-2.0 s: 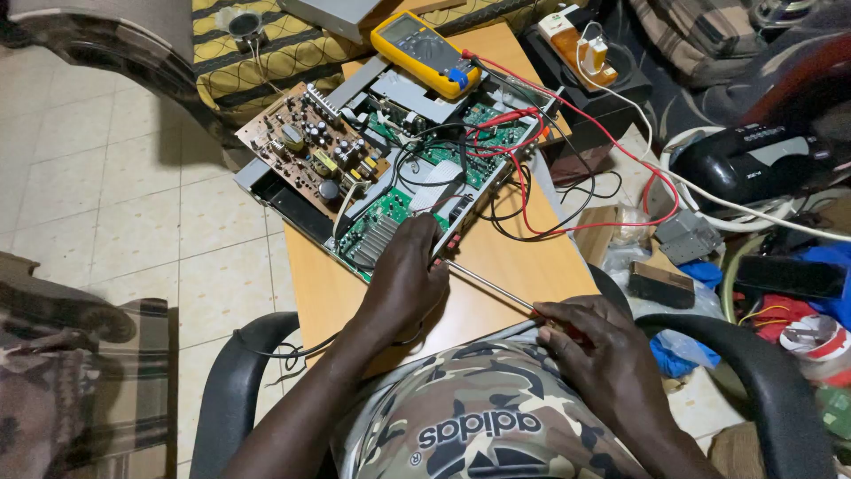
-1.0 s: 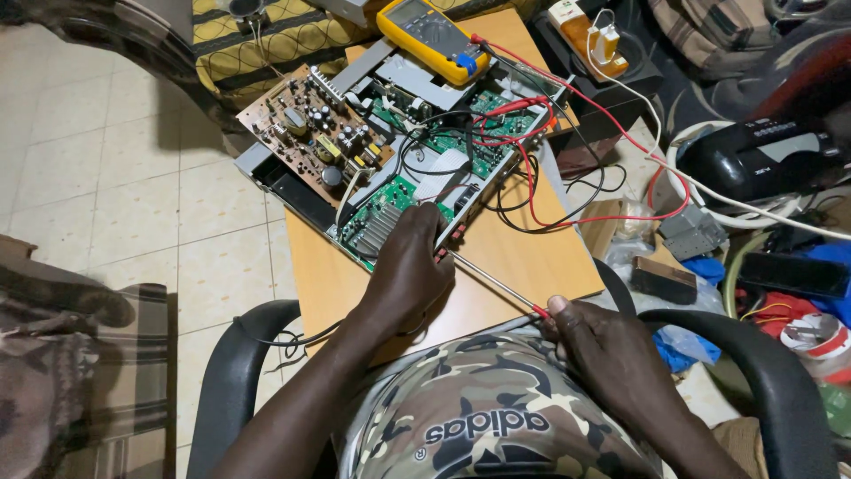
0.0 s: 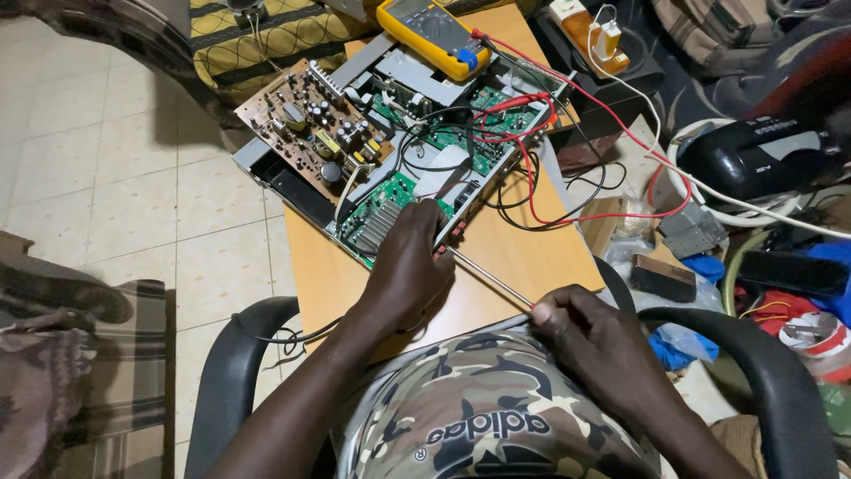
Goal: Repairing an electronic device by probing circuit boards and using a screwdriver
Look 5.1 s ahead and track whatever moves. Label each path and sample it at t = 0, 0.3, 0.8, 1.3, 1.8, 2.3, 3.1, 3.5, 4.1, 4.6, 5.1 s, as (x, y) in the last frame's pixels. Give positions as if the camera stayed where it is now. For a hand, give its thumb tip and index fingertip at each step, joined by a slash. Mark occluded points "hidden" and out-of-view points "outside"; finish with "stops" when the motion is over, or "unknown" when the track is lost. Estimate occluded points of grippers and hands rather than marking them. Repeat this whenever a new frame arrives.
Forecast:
red-handled screwdriver: (521, 299) (524, 295) (522, 300) (516, 301) (521, 303) (522, 299) (521, 300) (520, 301) (519, 303) (521, 301) (560, 279)
left hand: (444, 255)/(436, 241) (446, 255)/(437, 239) (443, 255)/(435, 239) (443, 257)/(436, 242) (443, 257)/(436, 241) (444, 256)/(436, 240) (443, 257)/(437, 237) (443, 255)/(440, 236) (445, 255)/(437, 240) (444, 252)/(440, 235) (435, 213)/(446, 218)
right hand: (539, 307)/(537, 322) (553, 301)/(537, 315) (555, 297)/(543, 322) (530, 310)/(536, 322) (527, 328)/(545, 321) (549, 297)/(535, 323) (549, 299)/(536, 333) (547, 295)/(544, 343) (547, 295)/(535, 341) (527, 316)/(536, 321) (580, 301)/(579, 316)

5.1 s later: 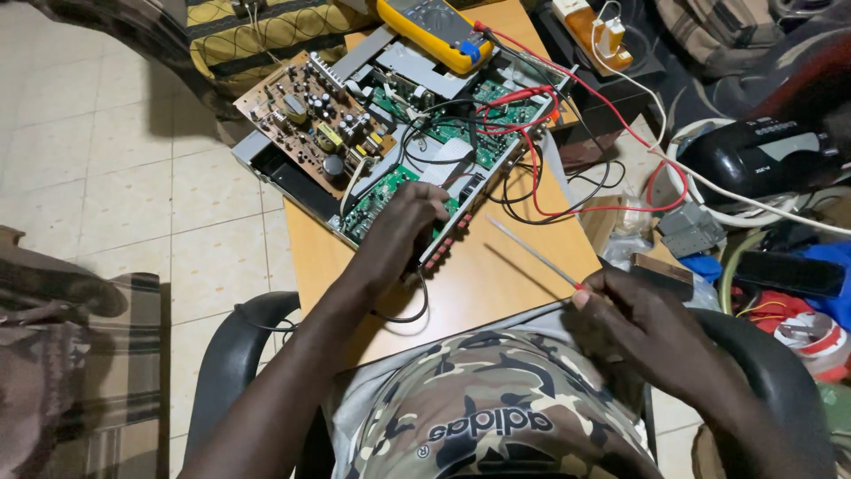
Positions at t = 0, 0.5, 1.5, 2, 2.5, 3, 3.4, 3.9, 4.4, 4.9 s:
red-handled screwdriver: (562, 274) (466, 197) (451, 176) (453, 176) (453, 180) (551, 167) (495, 242) (447, 248) (412, 306) (409, 298)
left hand: (437, 207)/(447, 212) (378, 166)/(442, 186) (389, 166)/(445, 186) (446, 204)/(453, 201) (440, 310)/(421, 258) (416, 293)/(424, 264) (420, 288)/(425, 263) stops
right hand: (582, 296)/(581, 311) (455, 228)/(465, 215) (449, 204)/(452, 193) (447, 206)/(456, 197) (448, 208)/(454, 194) (514, 205)/(522, 202) (474, 291)/(476, 282) (446, 279)/(449, 271) (439, 287)/(448, 289) (435, 283)/(442, 279)

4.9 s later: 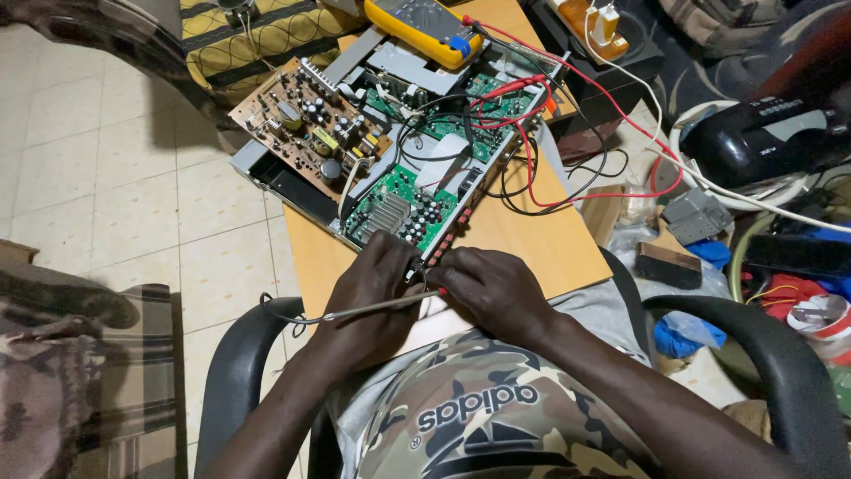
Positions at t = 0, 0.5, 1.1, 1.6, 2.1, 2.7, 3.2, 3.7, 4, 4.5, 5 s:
red-handled screwdriver: (408, 299) (406, 292) (408, 290) (409, 278) (423, 255) (432, 254) (515, 307) (521, 325) (517, 321) stops
right hand: (433, 283)/(441, 279) (434, 278)/(444, 278) (436, 279)/(441, 274) (430, 279)/(435, 272) (433, 275)/(440, 260) (435, 273)/(442, 259) (547, 342)/(523, 310) (551, 352)/(528, 320) (543, 349)/(526, 319) (540, 345)/(520, 316) (544, 325)/(530, 348)

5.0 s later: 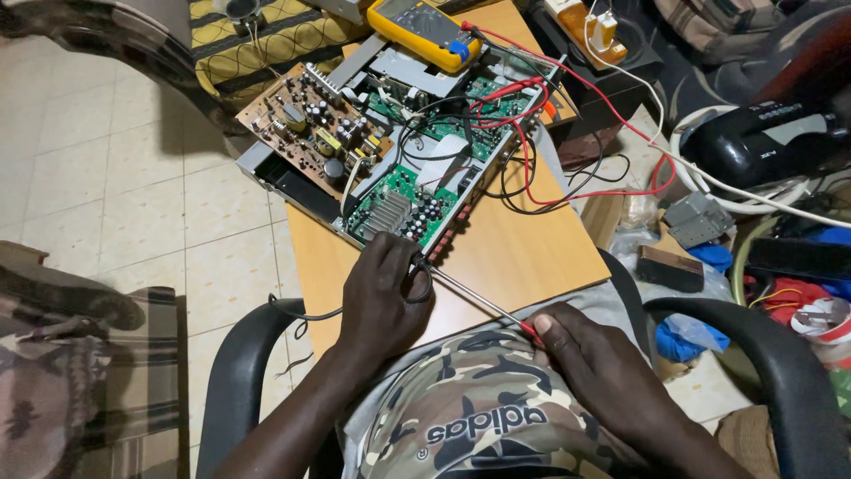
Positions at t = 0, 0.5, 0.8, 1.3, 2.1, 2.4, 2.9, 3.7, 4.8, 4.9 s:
right hand: (543, 320)/(530, 344) (550, 311)/(545, 348) (548, 314)/(536, 335) (547, 307)/(536, 338) (545, 305)/(541, 342) (545, 306)/(540, 338) (543, 306)/(534, 338) (544, 308)/(540, 365) (538, 311)/(540, 356) (541, 308)/(548, 367)

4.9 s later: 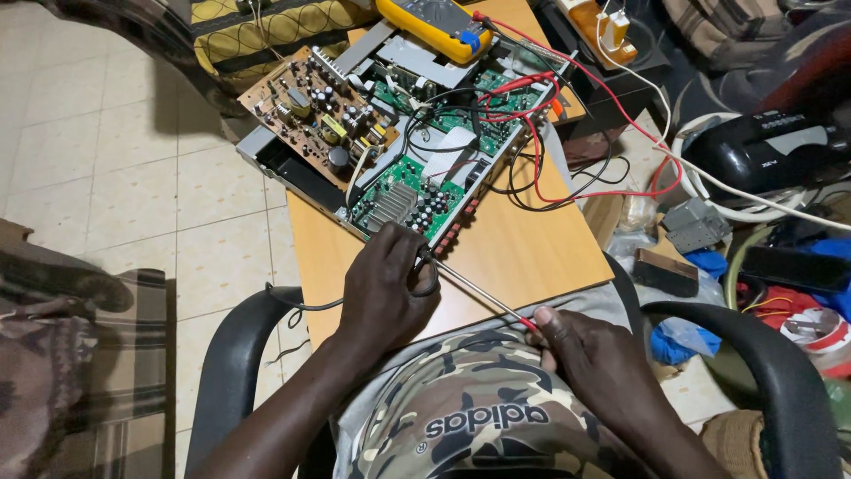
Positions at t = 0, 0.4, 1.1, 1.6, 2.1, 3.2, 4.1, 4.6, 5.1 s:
red-handled screwdriver: (511, 311) (511, 312) (509, 307) (508, 304) (531, 305) (433, 161) (429, 183) (429, 176) (400, 86)
open electronic device chassis with circuit boards: (412, 128) (412, 128) (412, 128) (412, 128) (411, 128) (403, 136) (400, 152) (396, 146) (378, 143)
left hand: (424, 268)/(425, 246) (426, 266)/(423, 245) (425, 263)/(422, 242) (424, 261)/(422, 246) (428, 264)/(424, 252) (396, 283)/(398, 264) (319, 250)/(333, 226) (393, 200)/(404, 183) (398, 218)/(404, 192)
right hand: (545, 307)/(549, 366) (542, 303)/(549, 361) (535, 314)/(525, 334) (532, 318)/(524, 317) (550, 319)/(556, 339) (450, 196)/(451, 171) (448, 215)/(446, 190) (446, 207)/(445, 183) (404, 123)/(411, 100)

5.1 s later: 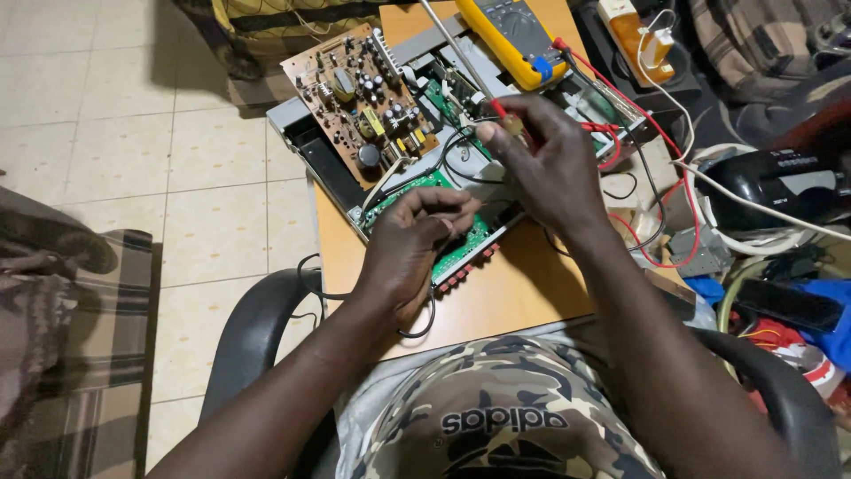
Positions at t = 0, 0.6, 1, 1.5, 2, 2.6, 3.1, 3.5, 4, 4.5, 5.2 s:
red-handled screwdriver: (484, 88) (454, 106) (458, 103) (454, 109) (460, 95) (470, 78) (490, 66) (477, 68) (503, 57) (530, 83) (528, 84)
left hand: (452, 226)/(461, 199) (445, 240)/(479, 229) (418, 206)/(444, 189) (276, 106)/(286, 135) (281, 101)/(281, 128) (271, 121)/(273, 140) (444, 148)/(437, 123) (415, 107)/(434, 113) (407, 116)/(421, 121) (411, 123)/(419, 115) (416, 121)/(423, 117)
right hand: (482, 129)/(491, 104) (458, 143)/(469, 131) (463, 137)/(474, 125) (461, 144)/(473, 135) (469, 135)/(478, 119) (478, 120)/(486, 102) (500, 105)/(500, 77) (497, 99)/(512, 74) (529, 67)/(539, 55) (580, 57)/(602, 40) (574, 57)/(606, 28)

